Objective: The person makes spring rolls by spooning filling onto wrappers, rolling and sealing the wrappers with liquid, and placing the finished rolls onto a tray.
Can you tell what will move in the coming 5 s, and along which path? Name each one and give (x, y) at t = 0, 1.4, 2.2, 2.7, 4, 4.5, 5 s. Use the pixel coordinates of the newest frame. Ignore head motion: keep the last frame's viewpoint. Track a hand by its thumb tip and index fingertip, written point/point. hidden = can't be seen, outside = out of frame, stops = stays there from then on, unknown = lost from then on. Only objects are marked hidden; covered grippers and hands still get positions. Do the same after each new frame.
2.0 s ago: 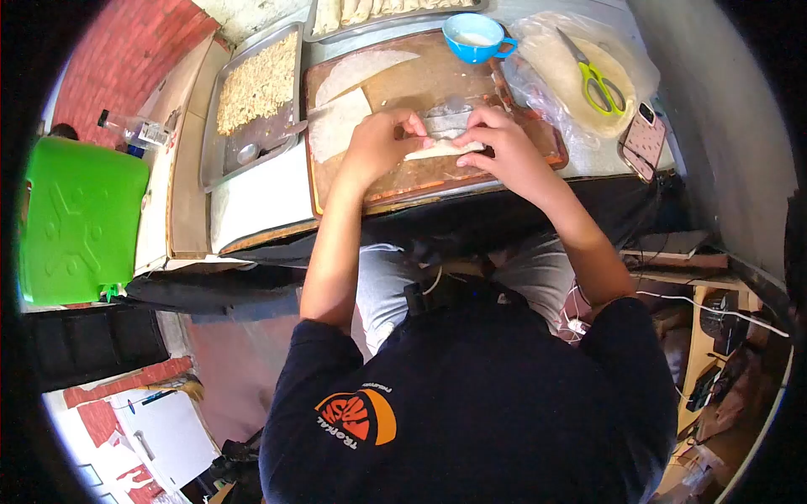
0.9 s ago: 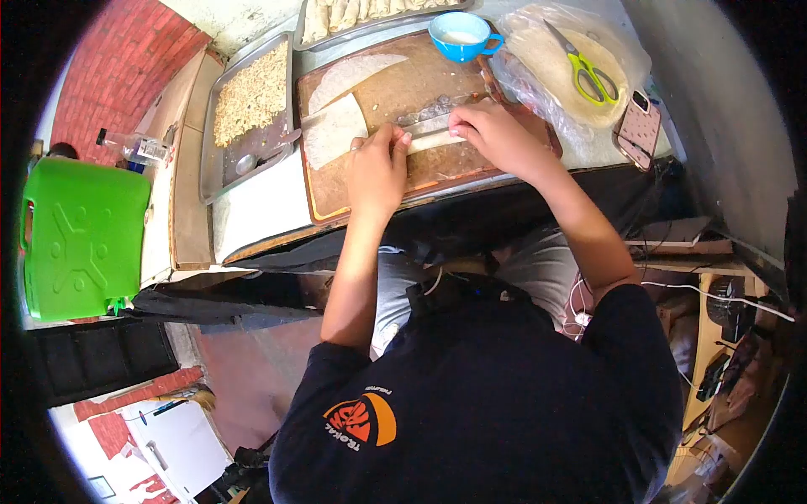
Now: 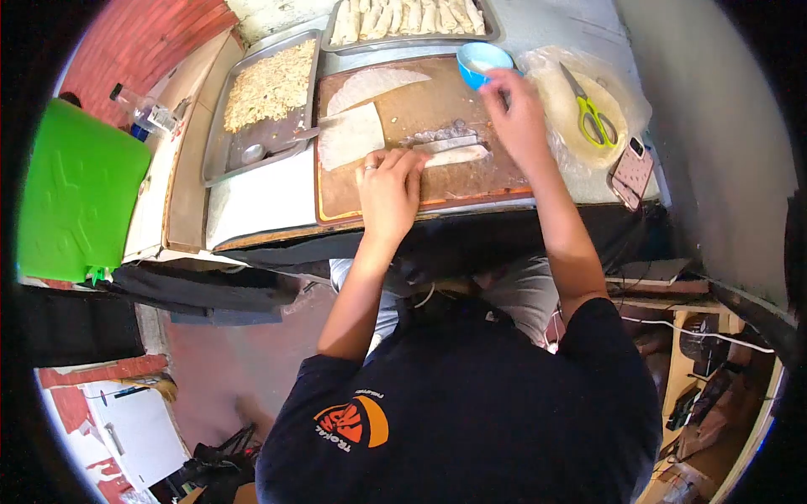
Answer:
spring roll: (450, 156) (435, 163) (443, 160) (447, 159) (442, 140) (441, 133) (434, 125)
left hand: (418, 165)/(420, 160) (419, 176)/(420, 164) (420, 174)/(421, 165) (430, 169)/(422, 158) (427, 140)/(417, 135) (422, 136)/(413, 131) (424, 133)/(424, 120)
right hand: (482, 90)/(488, 83) (425, 169)/(411, 152) (455, 157)/(440, 142) (465, 171)/(462, 150) (456, 138)/(461, 132) (454, 136)/(459, 128) (447, 128)/(442, 117)

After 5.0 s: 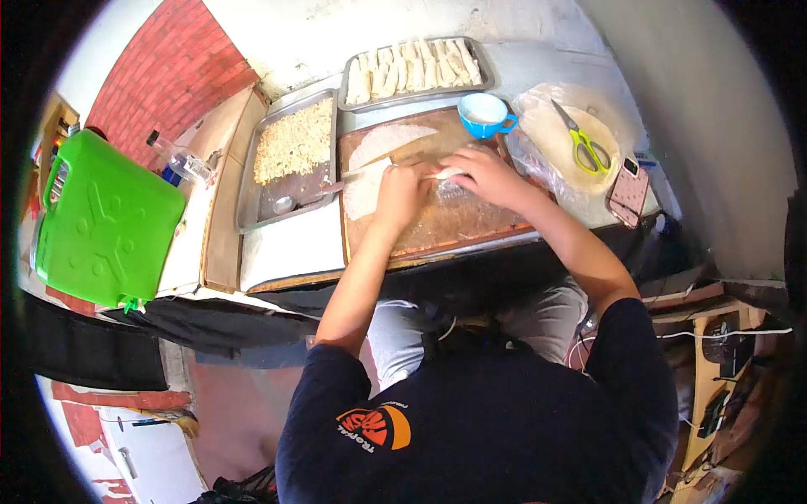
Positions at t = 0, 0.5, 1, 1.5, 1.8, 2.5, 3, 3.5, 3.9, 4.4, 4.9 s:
spring roll: (444, 174) (443, 77) (449, 59) (469, 62) stops
square spring roll wrapper: (363, 189) (363, 189) (363, 189) (369, 191) (401, 195) (441, 198) (445, 199) (436, 196) stops
half-moon wrapper piece: (386, 139) (386, 139) (386, 139) (386, 139) (386, 139) (383, 141) (411, 140) (418, 163) (439, 208) (448, 209) (449, 211)
left hand: (435, 182)/(434, 171) (311, 235)/(299, 226) (303, 238)/(293, 233) (314, 231)/(308, 223) (366, 208)/(349, 193) (427, 210)/(414, 193) (422, 204)/(418, 190) (360, 184)/(362, 174) (411, 219)/(407, 209) (416, 226)/(410, 216) (367, 227)/(361, 214)
right hand: (455, 176)/(449, 167) (432, 77)/(441, 80) (432, 63)/(435, 61) (380, 169)/(387, 164) (416, 165)/(420, 161) (410, 132)/(418, 125) (433, 128)/(411, 125) (447, 157)/(420, 149) (469, 206)/(459, 197) (476, 205)/(467, 196) (318, 184)/(322, 175)

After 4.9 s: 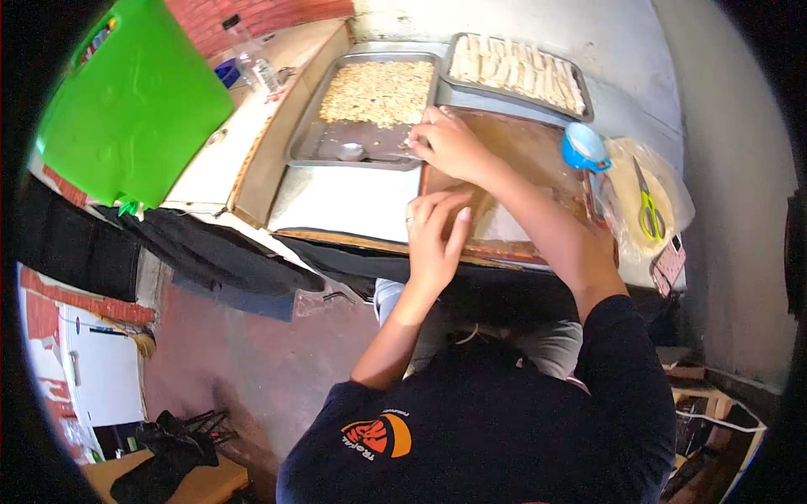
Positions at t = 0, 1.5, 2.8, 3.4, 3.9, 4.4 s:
metal spoon: (371, 152) (397, 153) (518, 136) (406, 148) (479, 162) (498, 142)
left hand: (466, 213)/(464, 197) (382, 175)/(358, 143) (543, 235)/(550, 224) (525, 237)/(533, 223) (452, 182)/(446, 155) (521, 238)/(519, 215)
right hand: (411, 145)/(417, 138) (432, 151)/(409, 155) (554, 157)/(538, 141) (439, 135)/(426, 136) (523, 154)/(503, 154) (541, 154)/(523, 140)

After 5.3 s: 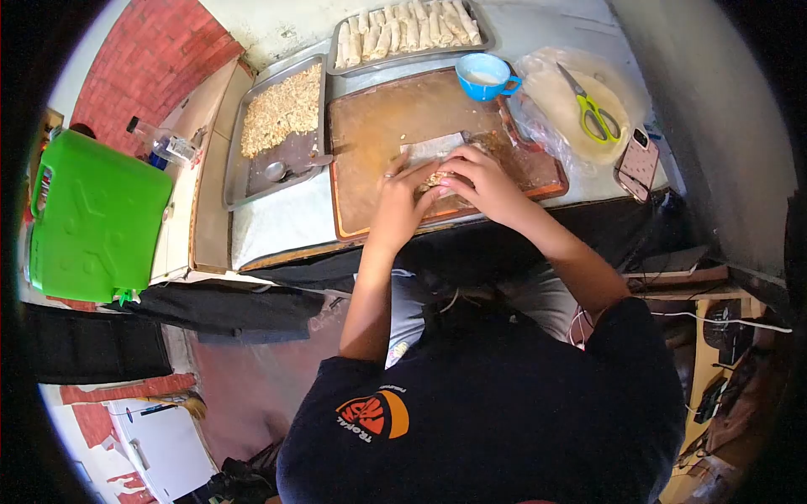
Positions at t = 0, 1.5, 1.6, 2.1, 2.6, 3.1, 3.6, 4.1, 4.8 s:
left hand: (444, 191)/(436, 166) (440, 196)/(429, 163) (440, 196)/(429, 160) (453, 192)/(444, 156) (453, 193)/(441, 156) (444, 195)/(429, 152) (430, 201)/(408, 159) (416, 198)/(401, 166) (411, 204)/(394, 167)
right hand: (447, 184)/(441, 170) (454, 191)/(444, 174) (456, 189)/(446, 172) (464, 184)/(458, 170) (474, 184)/(464, 164) (470, 190)/(461, 166) (447, 192)/(438, 176) (451, 176)/(446, 169) (429, 193)/(421, 179)

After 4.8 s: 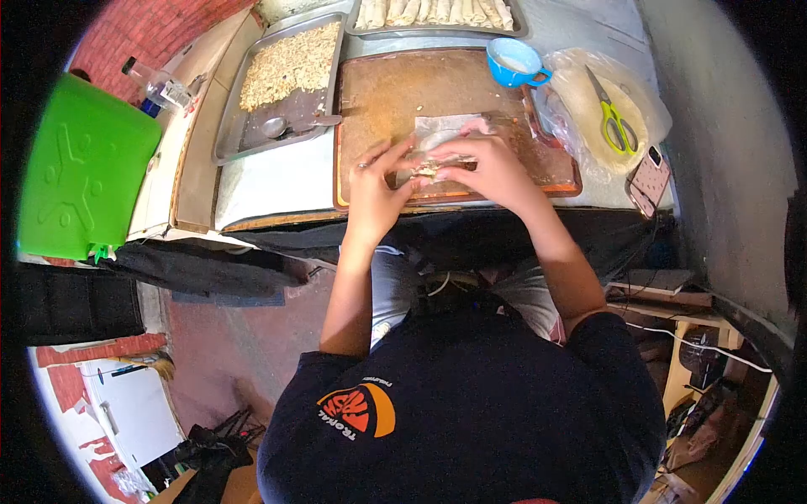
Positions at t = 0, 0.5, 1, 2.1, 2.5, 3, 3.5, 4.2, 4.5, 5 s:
left hand: (420, 180)/(409, 138) (446, 157)/(440, 132) (427, 160)/(430, 134) (428, 178)/(418, 172) (439, 190)/(435, 168) (414, 193)/(416, 178) (434, 186)/(430, 168) (431, 176)/(429, 164) stops
right hand: (441, 171)/(436, 156) (490, 138)/(488, 122) (513, 161)/(506, 147) (497, 165)/(501, 156) (483, 180)/(482, 164) (519, 171)/(518, 158) (497, 171)/(501, 166) (497, 164)/(498, 154) (487, 166)/(489, 148) (490, 169)/(489, 160)

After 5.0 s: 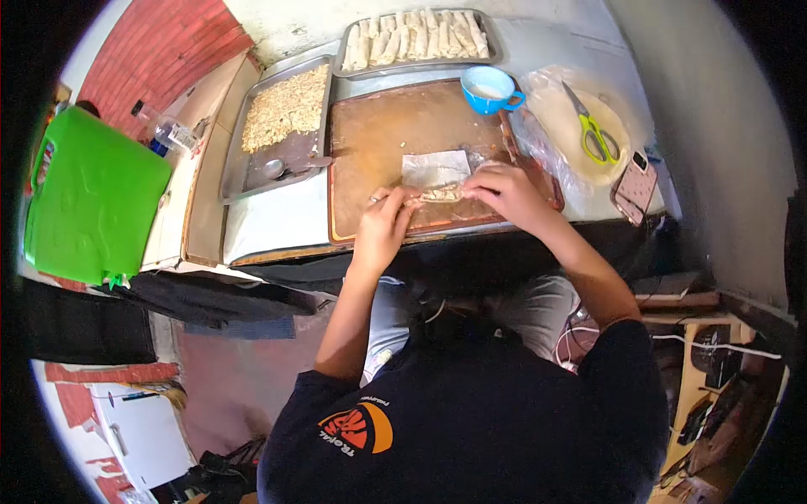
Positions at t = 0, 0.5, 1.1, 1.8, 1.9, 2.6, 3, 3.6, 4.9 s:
left hand: (416, 205)/(416, 196) (416, 188)/(414, 189) (418, 192)/(414, 184) (424, 200)/(418, 190) (423, 197)/(415, 189) (409, 183)/(407, 188) (416, 191)/(419, 189) stops
right hand: (469, 196)/(468, 188) (469, 183)/(471, 182) (460, 197)/(454, 184) (451, 194)/(450, 183) (455, 190)/(455, 182) (456, 174)/(461, 175) (457, 169)/(462, 161) (466, 88)/(490, 93) (476, 171)/(459, 153)

